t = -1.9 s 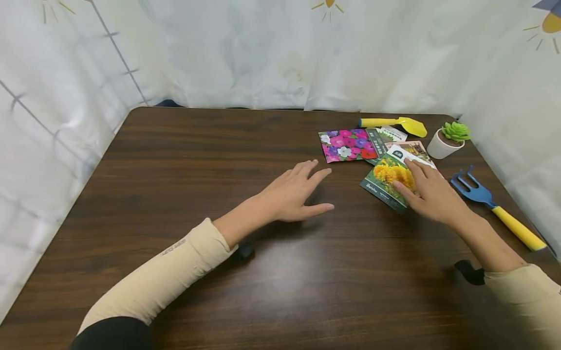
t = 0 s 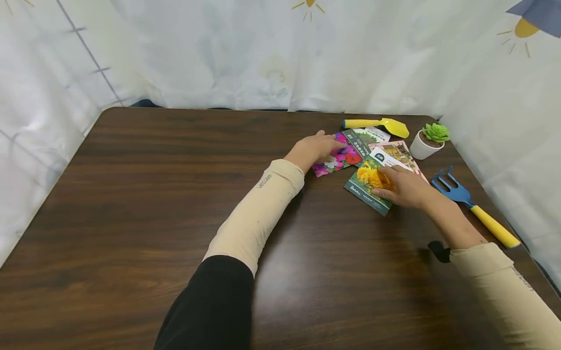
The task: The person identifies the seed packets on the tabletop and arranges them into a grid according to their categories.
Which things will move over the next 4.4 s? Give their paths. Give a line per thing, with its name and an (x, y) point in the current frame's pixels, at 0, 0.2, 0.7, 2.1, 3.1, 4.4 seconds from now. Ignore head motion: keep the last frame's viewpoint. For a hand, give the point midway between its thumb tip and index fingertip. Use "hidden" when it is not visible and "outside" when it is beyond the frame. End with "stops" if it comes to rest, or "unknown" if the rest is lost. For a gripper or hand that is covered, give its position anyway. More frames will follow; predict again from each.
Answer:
pink and purple petunia seed packet: (337, 154) (339, 154) (339, 157) (286, 181) (241, 216) (214, 243)
left hand: (332, 152) (334, 155) (336, 158) (283, 180) (236, 217) (211, 243)

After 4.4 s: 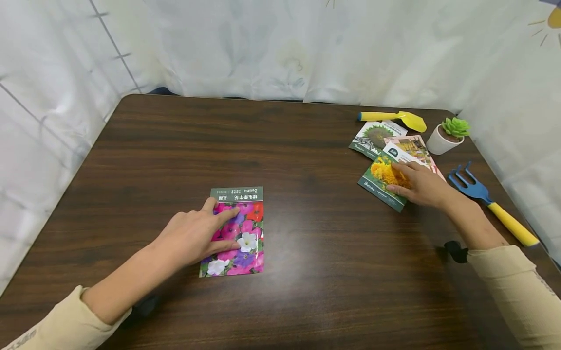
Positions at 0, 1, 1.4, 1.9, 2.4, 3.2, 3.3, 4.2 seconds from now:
yellow flower seed packet: (391, 176) (357, 204) (343, 216) (335, 227) stops
peach cartoon seed packet with red stripes: (416, 160) (389, 178) (383, 183) stops
right hand: (384, 176) (347, 208) (332, 222) (324, 232) (323, 235) (322, 236) (324, 233) (372, 193)

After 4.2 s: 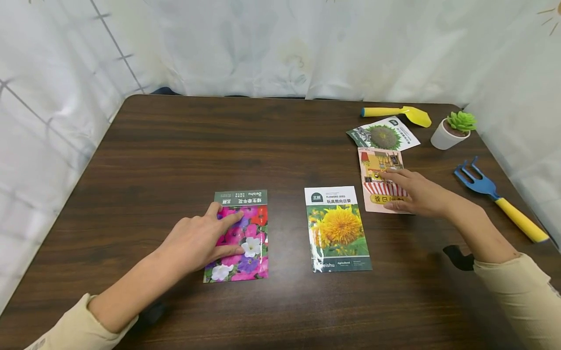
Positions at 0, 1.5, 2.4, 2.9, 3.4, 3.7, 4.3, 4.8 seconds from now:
peach cartoon seed packet with red stripes: (385, 178) (337, 145) (284, 144) (262, 148) (249, 150) (245, 151) stops
right hand: (375, 190) (325, 151) (269, 152) (246, 157) (233, 159) (228, 159) (224, 159) (224, 158)

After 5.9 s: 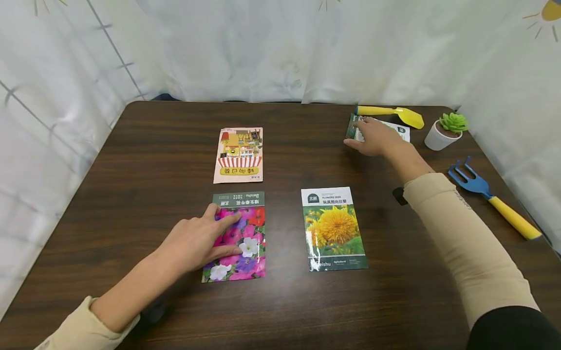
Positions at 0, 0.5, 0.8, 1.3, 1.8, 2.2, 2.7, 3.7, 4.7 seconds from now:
white seed packet with green sunflower head: (378, 132) (377, 133) (378, 133) (374, 141) (374, 148) (377, 149) (376, 150) (357, 148) (336, 148)
right hand: (343, 131) (364, 132) (367, 133) (367, 143) (368, 149) (365, 151) (364, 153) (344, 152) (323, 152)

